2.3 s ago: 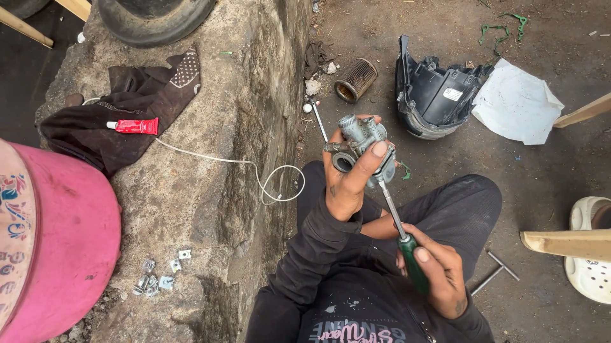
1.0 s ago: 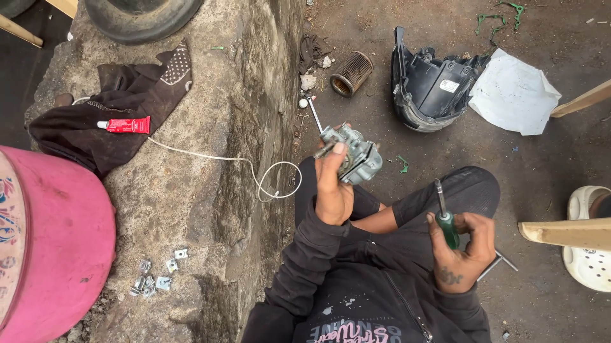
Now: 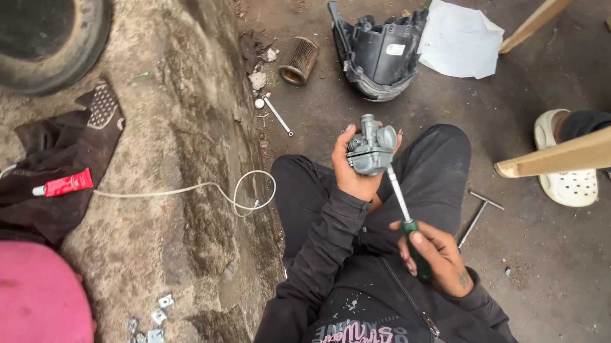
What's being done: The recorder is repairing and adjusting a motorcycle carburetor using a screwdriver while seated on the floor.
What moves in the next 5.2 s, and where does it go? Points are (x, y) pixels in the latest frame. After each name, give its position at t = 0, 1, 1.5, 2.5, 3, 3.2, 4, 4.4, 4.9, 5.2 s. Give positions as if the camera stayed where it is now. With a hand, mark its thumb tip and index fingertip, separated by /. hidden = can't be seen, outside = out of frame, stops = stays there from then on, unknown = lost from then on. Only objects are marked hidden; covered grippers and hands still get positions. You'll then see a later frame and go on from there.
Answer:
grey metal carburetor: (370, 148) (324, 142) (314, 167) (310, 177) (307, 159) (309, 158) (308, 156) (304, 150) (304, 157) (314, 174)
green-handled screwdriver: (408, 223) (396, 197) (394, 204) (382, 224) (370, 219) (367, 223) (370, 223) (370, 207) (387, 187) (381, 183)
left hand: (349, 128)/(369, 124) (303, 134)/(302, 123) (285, 155)/(309, 147) (279, 193)/(308, 142) (263, 164)/(304, 135) (261, 161)/(316, 146) (254, 150)/(312, 131) (257, 147)/(304, 128) (273, 150)/(299, 126) (293, 165)/(306, 159)
right hand: (417, 235)/(395, 227) (394, 207)/(408, 192) (394, 214)/(402, 202) (384, 239)/(378, 225) (371, 233)/(363, 224) (371, 237)/(358, 231) (383, 230)/(361, 242) (366, 225)/(364, 201) (382, 197)/(391, 182) (380, 195)/(389, 183)

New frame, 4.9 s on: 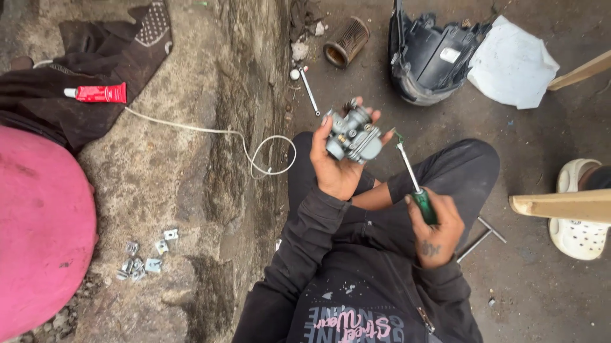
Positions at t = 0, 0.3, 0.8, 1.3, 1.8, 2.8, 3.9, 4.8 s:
grey metal carburetor: (353, 134) (346, 156) (360, 138) (355, 138) (357, 137) (346, 138) (346, 135) (358, 135)
green-handled screwdriver: (418, 191) (404, 187) (405, 185) (411, 222) (393, 208) (392, 208) (408, 196) (424, 195)
left hand: (326, 117)/(359, 102) (329, 141)/(343, 139) (338, 138)/(362, 115) (324, 124)/(360, 113) (336, 123)/(364, 110) (325, 127)/(348, 112) (348, 134)/(342, 106) (357, 140)/(350, 111)
right hand: (410, 199)/(423, 187) (400, 198)/(411, 189) (402, 199)/(413, 193) (418, 234)/(404, 236) (399, 221)/(387, 227) (403, 220)/(388, 229) (409, 203)/(428, 199) (409, 204)/(420, 191)

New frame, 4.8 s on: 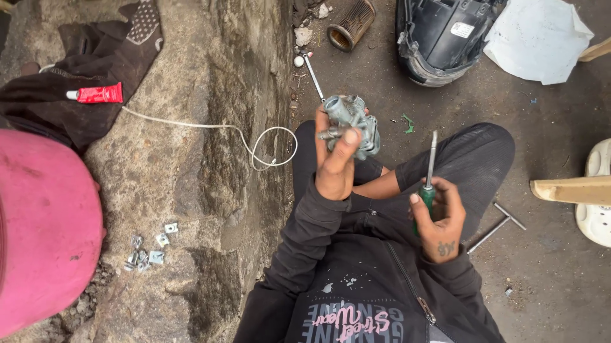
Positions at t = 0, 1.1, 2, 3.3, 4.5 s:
grey metal carburetor: (351, 128) (372, 130) (407, 155) (408, 146) (399, 140)
green-handled screwdriver: (429, 186) (423, 204) (470, 234) (466, 211) (457, 185)
small metal screw: hidden hidden hidden (489, 172) (484, 159)
left hand: (349, 134)/(344, 103) (394, 154)/(367, 98) (421, 210)/(386, 104) (419, 158)/(395, 111) (423, 151)/(383, 109)
right hand: (413, 196)/(425, 182) (416, 203)/(418, 194) (426, 210)/(443, 196) (425, 179)/(444, 176) (424, 169)/(438, 160)

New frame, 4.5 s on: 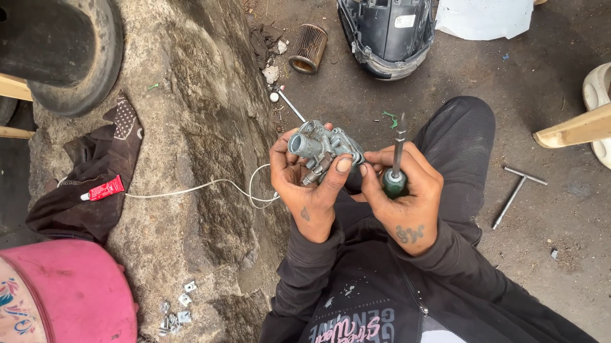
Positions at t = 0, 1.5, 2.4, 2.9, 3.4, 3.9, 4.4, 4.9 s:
grey metal carburetor: (327, 152) (308, 196) (296, 182) (289, 152) (285, 151) (276, 150) (283, 144) (275, 147)
green-handled screwdriver: (395, 173) (401, 107) (412, 139) (373, 214) (360, 210) (360, 207) (341, 204) (350, 203)
small metal screw: (364, 159) (379, 114) (343, 119) stops
left hand: (346, 157)/(307, 129) (280, 182)/(305, 176) (268, 177)/(289, 165) (253, 144)/(282, 136) (244, 145)/(273, 134) (237, 146)/(261, 135) (244, 144)/(270, 125) (243, 146)/(263, 131)
right hand: (362, 168)/(369, 157) (389, 109)/(392, 114) (407, 127)/(406, 129) (389, 232)/(376, 213) (378, 220)/(354, 215) (379, 205)/(361, 228) (362, 203)/(342, 223) (370, 202)/(351, 224)

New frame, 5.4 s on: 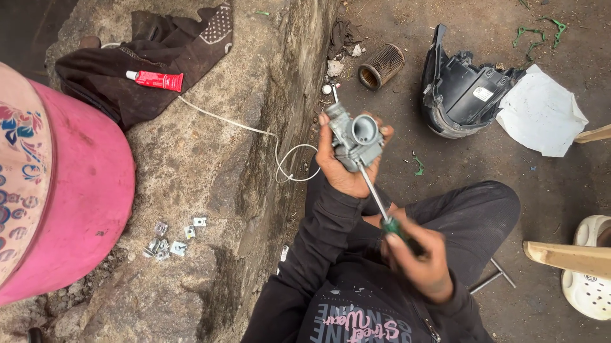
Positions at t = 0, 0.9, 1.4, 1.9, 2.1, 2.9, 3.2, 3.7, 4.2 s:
grey metal carburetor: (355, 138) (362, 187) (349, 177) (348, 124) (338, 166) (391, 132) (390, 132) (382, 131) (375, 131)
green-handled screwdriver: (387, 219) (435, 206) (430, 211) (417, 205) (428, 203) (396, 219) (393, 219) stops
left hand: (315, 118)/(347, 113) (348, 214)/(357, 166) (323, 159)/(354, 163) (280, 110)/(366, 78) (312, 148)/(344, 149) (370, 128)/(394, 120) (369, 128)/(391, 117) (361, 129)/(384, 120) (354, 130)/(381, 118)
right hand: (400, 231)/(383, 216) (417, 217)/(415, 210) (420, 218)/(431, 219) (411, 215)/(423, 212) (419, 211)/(429, 207) (409, 234)/(385, 241) (407, 232)/(383, 240) stops

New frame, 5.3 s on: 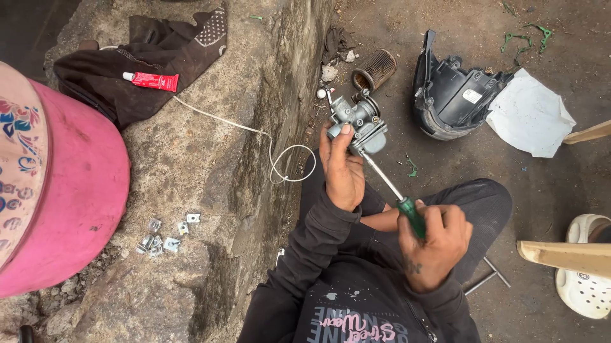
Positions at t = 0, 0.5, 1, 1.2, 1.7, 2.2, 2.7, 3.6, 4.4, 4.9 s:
grey metal carburetor: (359, 124) (356, 146) (364, 172) (352, 140) (369, 183) (393, 185) (422, 146) (392, 153) (382, 152) (372, 150)
green-handled screwdriver: (402, 199) (429, 203) (401, 215) (398, 224) (404, 213) (410, 221) (411, 220) (438, 241) (414, 226) (416, 223)
left hand: (343, 131)/(339, 114) (323, 135)/(357, 127) (352, 157)/(379, 161) (333, 113)/(395, 108) (349, 167)/(381, 176) (355, 152)/(404, 169) (346, 136)/(414, 115) (369, 124)/(400, 137) (355, 127)/(374, 129) (342, 124)/(362, 128)
right hand: (403, 211)/(416, 207) (417, 207)/(436, 217) (400, 226)/(405, 220) (395, 233)/(399, 227) (402, 222)/(406, 218) (406, 227)/(411, 224) (407, 221)/(412, 219) (442, 252)/(427, 245) (409, 243)/(416, 228) (414, 238)/(435, 230)

